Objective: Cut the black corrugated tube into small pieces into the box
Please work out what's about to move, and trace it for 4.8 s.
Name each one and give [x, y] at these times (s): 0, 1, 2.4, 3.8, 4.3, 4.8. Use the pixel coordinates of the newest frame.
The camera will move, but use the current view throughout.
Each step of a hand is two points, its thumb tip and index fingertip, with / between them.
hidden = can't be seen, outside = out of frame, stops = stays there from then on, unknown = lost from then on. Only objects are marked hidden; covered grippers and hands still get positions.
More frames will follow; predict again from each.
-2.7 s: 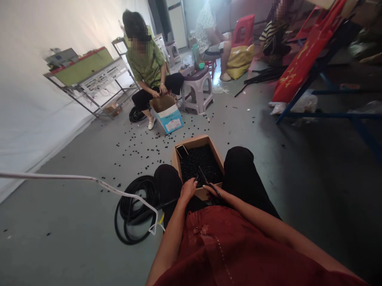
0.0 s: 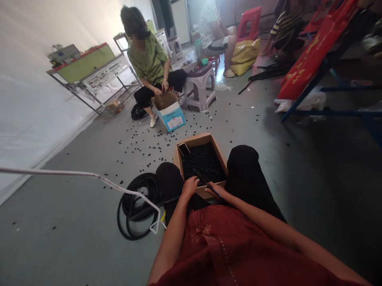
large black scissors: [207, 184] [208, 184] [213, 182] [215, 173] [214, 160] [206, 151]
black corrugated tube: [196, 178] [197, 179] [195, 177] hidden hidden [191, 151]
right hand: [206, 190]/[207, 189] [209, 190]/[209, 188] [209, 185]/[209, 187] [209, 178]/[211, 182] [207, 163]/[210, 166] [202, 154]/[202, 154]

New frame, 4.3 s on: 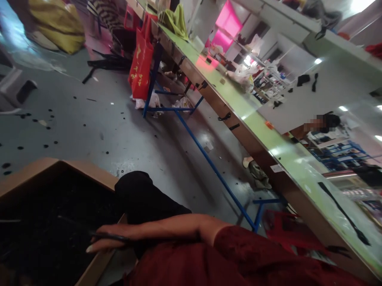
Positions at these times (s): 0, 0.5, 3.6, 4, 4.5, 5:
large black scissors: [95, 234] [64, 236] [63, 214] [10, 223] [16, 231] [11, 236]
black corrugated tube: hidden [1, 277] outside outside outside outside
right hand: [82, 257]/[94, 253] [54, 259]/[55, 248] [52, 228]/[66, 217] outside/[8, 227] [1, 257]/[15, 234] outside/[3, 244]

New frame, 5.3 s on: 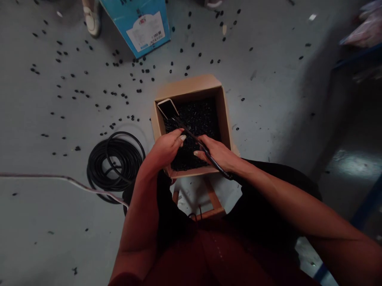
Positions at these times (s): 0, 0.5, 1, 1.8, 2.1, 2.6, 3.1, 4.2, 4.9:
large black scissors: [202, 145] [200, 156] [202, 161] [206, 140] [206, 137] [204, 145] [205, 147] [204, 156] [203, 141]
black corrugated tube: [183, 133] [189, 144] [190, 149] [187, 135] [183, 129] [185, 131] hidden [187, 144] [183, 132]
left hand: [184, 136]/[187, 140] [189, 145]/[186, 152] [189, 151]/[187, 156] [189, 139]/[190, 132] [186, 132]/[185, 127] [188, 134]/[189, 132] unknown
right hand: [196, 153]/[196, 147] [199, 164]/[197, 162] [201, 167]/[199, 166] [200, 145]/[200, 147] [199, 146]/[200, 136] [196, 152]/[198, 142] [199, 152]/[201, 146] [203, 159]/[202, 156] [202, 148]/[201, 141]

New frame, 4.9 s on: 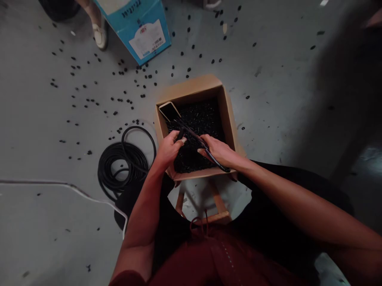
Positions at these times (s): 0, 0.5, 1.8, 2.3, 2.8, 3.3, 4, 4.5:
large black scissors: [202, 143] [202, 145] [203, 150] [203, 153] [204, 159] [206, 142] [199, 144] [201, 145]
black corrugated tube: [180, 135] [183, 136] [186, 141] [186, 145] [187, 150] [183, 137] [177, 130] [184, 135]
left hand: [184, 139]/[185, 137] [185, 139]/[188, 136] [188, 144]/[189, 148] [188, 147]/[188, 152] [188, 152]/[186, 153] [186, 141]/[185, 138] [180, 131]/[183, 137] [187, 138]/[188, 142]
right hand: [200, 151]/[200, 143] [197, 156]/[199, 146] [196, 159]/[199, 150] [203, 159]/[202, 156] [204, 164]/[203, 163] [200, 147]/[202, 149] [193, 156]/[195, 143] [195, 156]/[196, 145]

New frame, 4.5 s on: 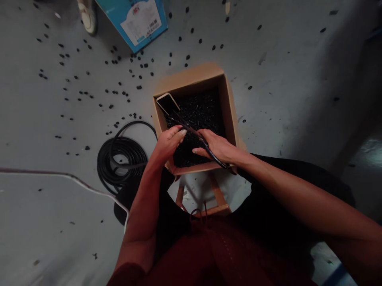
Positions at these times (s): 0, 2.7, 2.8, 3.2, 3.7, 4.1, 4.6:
large black scissors: [201, 139] [188, 116] [189, 114] [203, 92] [211, 87] [245, 67] [213, 81]
black corrugated tube: [183, 128] [169, 107] [163, 111] [179, 107] [196, 119] [199, 125] [173, 124]
left hand: [186, 131]/[187, 136] [160, 103]/[176, 109] [159, 103]/[173, 106] [180, 110]/[187, 102] [201, 129]/[201, 108] [197, 139]/[201, 132] [168, 131]/[170, 130]
right hand: [195, 150]/[195, 139] [180, 124]/[185, 127] [182, 124]/[186, 123] [186, 113]/[195, 102] [198, 108]/[201, 94] [225, 90]/[230, 66] [198, 108]/[204, 90]

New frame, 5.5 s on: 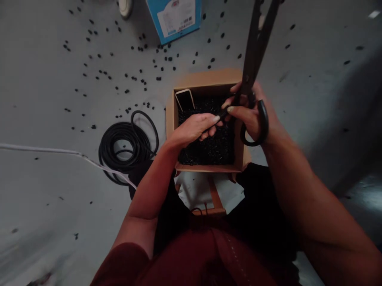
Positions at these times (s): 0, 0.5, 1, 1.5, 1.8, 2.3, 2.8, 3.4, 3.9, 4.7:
large black scissors: [249, 83] [226, 124] [220, 127] [216, 135] [211, 144] [217, 130] [217, 132] [218, 134] [214, 139] [218, 139]
black corrugated tube: [221, 116] [201, 104] [201, 108] [197, 118] [194, 126] [206, 109] [202, 109] [202, 114] [201, 122] [203, 116]
left hand: [221, 116]/[219, 128] [198, 107]/[198, 121] [203, 110]/[204, 113] [199, 119]/[195, 128] [196, 129]/[190, 136] [206, 113]/[203, 126] [201, 111]/[202, 116] [203, 116]/[203, 121] [201, 123]/[197, 131] [205, 120]/[201, 129]
right hand: [227, 110]/[232, 93] [213, 132]/[217, 121] [210, 136]/[213, 128] [212, 142]/[212, 142] [209, 149]/[209, 151] [210, 135]/[210, 137] [207, 139]/[209, 136] [210, 141]/[212, 141] [212, 147]/[212, 148] [214, 144]/[215, 146]

